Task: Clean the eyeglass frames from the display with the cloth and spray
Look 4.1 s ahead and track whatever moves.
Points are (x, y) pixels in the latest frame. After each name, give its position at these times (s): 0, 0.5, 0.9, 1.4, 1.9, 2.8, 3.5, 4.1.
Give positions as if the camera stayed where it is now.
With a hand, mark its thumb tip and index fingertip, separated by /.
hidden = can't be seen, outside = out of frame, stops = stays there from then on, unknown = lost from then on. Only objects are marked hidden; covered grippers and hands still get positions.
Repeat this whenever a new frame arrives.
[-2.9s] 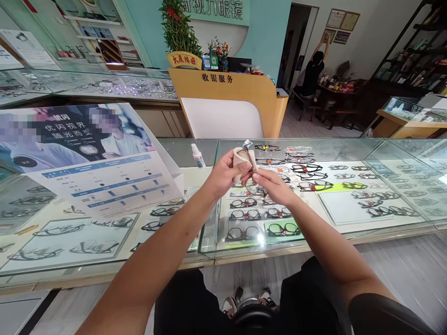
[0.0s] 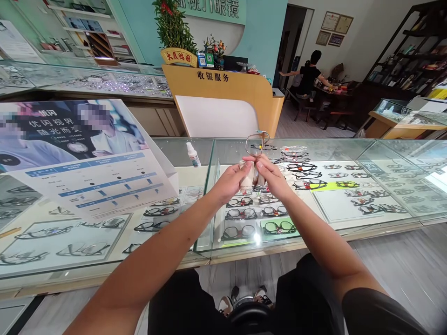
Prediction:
translucent brown eyeglasses: (256, 156) (257, 157) (258, 158) (258, 157) (258, 157) (257, 157) (275, 146) (260, 157)
beige cleaning cloth: (250, 172) (250, 172) (251, 174) (251, 171) (252, 172) (250, 171) (234, 160) (255, 171)
right hand: (256, 162)/(243, 165) (256, 161)/(245, 165) (258, 161)/(249, 170) (258, 161)/(244, 164) (260, 161)/(250, 165) (255, 164)/(250, 169) (274, 149)/(267, 149) (255, 162)/(254, 164)

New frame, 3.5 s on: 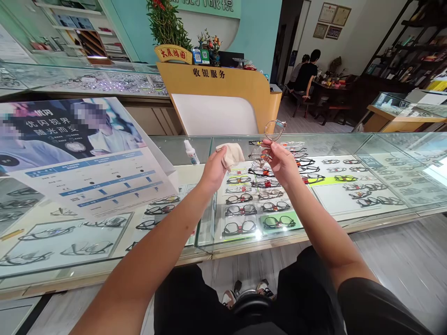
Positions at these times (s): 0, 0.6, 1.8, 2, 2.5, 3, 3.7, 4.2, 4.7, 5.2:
translucent brown eyeglasses: (272, 141) (257, 153) (264, 141) (260, 146) (251, 152) (249, 144) (250, 86) (253, 56) (246, 67) (243, 74)
beige cleaning cloth: (231, 155) (251, 166) (222, 165) (211, 165) stops
left hand: (228, 146)/(230, 147) (253, 163)/(258, 161) (220, 161)/(221, 156) (231, 155)/(219, 133) (254, 166)/(239, 143) (243, 158)/(222, 133) (241, 115)/(200, 56) (230, 86)/(201, 29) (237, 91)/(203, 29) (239, 96)/(206, 30)
right hand: (271, 144)/(264, 144) (252, 158)/(252, 160) (279, 144)/(271, 142) (272, 147)/(265, 146) (263, 155)/(257, 151) (260, 156)/(278, 128) (268, 112)/(293, 65) (276, 75)/outside (264, 94)/(282, 57) (262, 100)/(271, 81)

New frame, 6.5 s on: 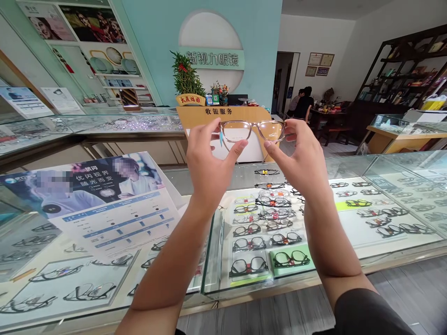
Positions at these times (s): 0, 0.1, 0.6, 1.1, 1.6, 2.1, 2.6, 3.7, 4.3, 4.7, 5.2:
translucent brown eyeglasses: (252, 131) (252, 132) (249, 133) (257, 132) (254, 131) (245, 125) (244, 127) (249, 131) (253, 147) (252, 146) (256, 143)
left hand: (247, 142)/(222, 120) (248, 145)/(221, 119) (249, 145)/(220, 119) (249, 145)/(228, 124) (250, 145)/(226, 121) (243, 138)/(214, 111) (239, 136)/(206, 97) (238, 152)/(217, 110) (250, 167)/(238, 117) (253, 170)/(242, 120) (249, 159)/(231, 116)
right hand: (268, 144)/(277, 122) (268, 145)/(274, 125) (267, 145)/(268, 132) (270, 145)/(282, 118) (269, 145)/(282, 112) (268, 137)/(277, 106) (286, 125)/(279, 112) (293, 121)/(281, 127) (259, 152)/(257, 155) (257, 156)/(258, 161) (257, 150)/(259, 152)

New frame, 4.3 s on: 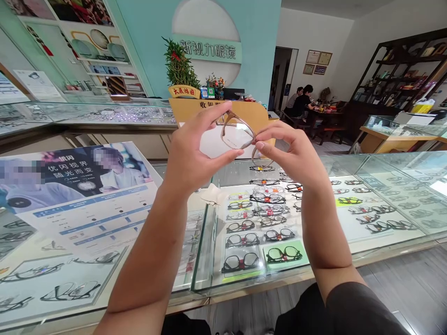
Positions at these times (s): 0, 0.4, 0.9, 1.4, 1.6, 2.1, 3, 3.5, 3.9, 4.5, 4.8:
translucent brown eyeglasses: (249, 140) (247, 138) (252, 135) (246, 135) (254, 145) (268, 166) (261, 175) stops
black eyeglasses with yellow tag: (262, 168) (262, 168) (262, 168) (262, 168) (262, 168) (262, 168) (261, 167) (261, 161) (239, 173) (237, 186) (238, 188)
left hand: (245, 161)/(233, 106) (249, 163)/(238, 109) (244, 151)/(225, 105) (253, 141)/(247, 145) (253, 149)/(250, 148) (262, 170)/(260, 169) (261, 168)/(260, 165) (258, 162)/(257, 161) (243, 174)/(237, 175) (237, 189)/(233, 189) (237, 189)/(235, 191)
right hand: (255, 145)/(252, 148) (253, 149)/(254, 155) (253, 143)/(255, 146) (246, 148)/(243, 148) (261, 157)/(265, 162) (317, 150)/(320, 169) (296, 157)/(301, 174) (275, 168)/(282, 182) (261, 177)/(272, 191) (252, 193)/(262, 199) (246, 197)/(250, 200)

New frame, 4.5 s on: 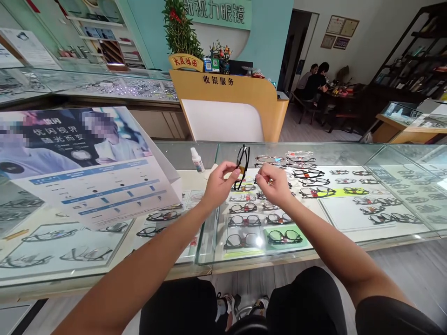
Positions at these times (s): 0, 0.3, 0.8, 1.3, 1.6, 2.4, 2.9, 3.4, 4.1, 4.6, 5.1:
black eyeglasses with yellow tag: (242, 167) (243, 169) (244, 171) (239, 167) (240, 167) (240, 170) (231, 163) (248, 172) (269, 153) (270, 153) (273, 152)
left hand: (242, 169)/(238, 170) (243, 170)/(239, 172) (244, 171)/(239, 173) (239, 167)/(235, 170) (239, 167)/(237, 170) (241, 171)/(239, 173) (235, 163)/(230, 167) (248, 176)/(241, 177) outside unknown
right hand: (257, 175)/(268, 183) (251, 179)/(256, 182) (249, 181)/(250, 183) (271, 161)/(269, 158) (272, 161)/(273, 150) (255, 176)/(251, 170) (257, 174)/(258, 180) (244, 185)/(241, 178) (263, 163)/(260, 156) stops

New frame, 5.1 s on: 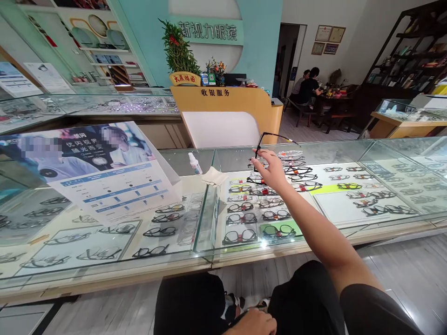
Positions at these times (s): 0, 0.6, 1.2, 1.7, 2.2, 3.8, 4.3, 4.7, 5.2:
small white spray bottle: (196, 165) (196, 165) (194, 163) (215, 168) (216, 167) hidden (189, 167) stops
black eyeglasses with yellow tag: (258, 152) (257, 154) (254, 155) (239, 167) (235, 171) (248, 157) stops
right hand: (251, 160)/(249, 155) (252, 161)/(250, 156) (249, 163)/(247, 158) (239, 174)/(231, 173) (236, 176)/(229, 177) (250, 161)/(242, 161) stops

